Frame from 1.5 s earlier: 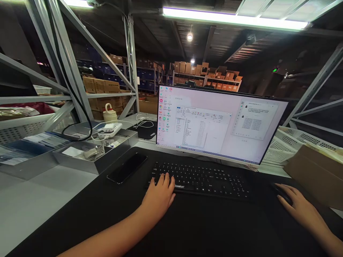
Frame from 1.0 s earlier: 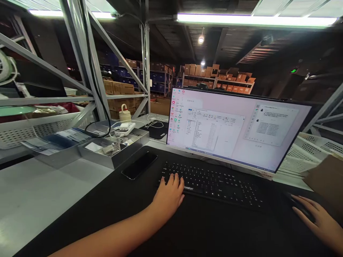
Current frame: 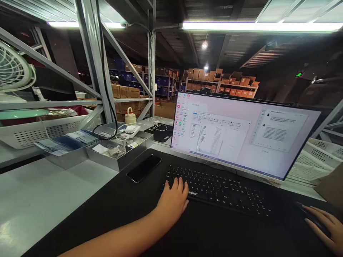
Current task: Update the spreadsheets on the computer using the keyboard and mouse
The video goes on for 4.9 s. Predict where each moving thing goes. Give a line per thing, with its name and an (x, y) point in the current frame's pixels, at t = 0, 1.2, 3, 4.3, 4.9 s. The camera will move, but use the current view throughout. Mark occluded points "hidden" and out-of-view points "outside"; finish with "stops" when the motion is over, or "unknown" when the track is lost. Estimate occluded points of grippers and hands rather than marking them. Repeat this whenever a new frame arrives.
black computer mouse: (315, 220) (316, 219) hidden (316, 219) (309, 214)

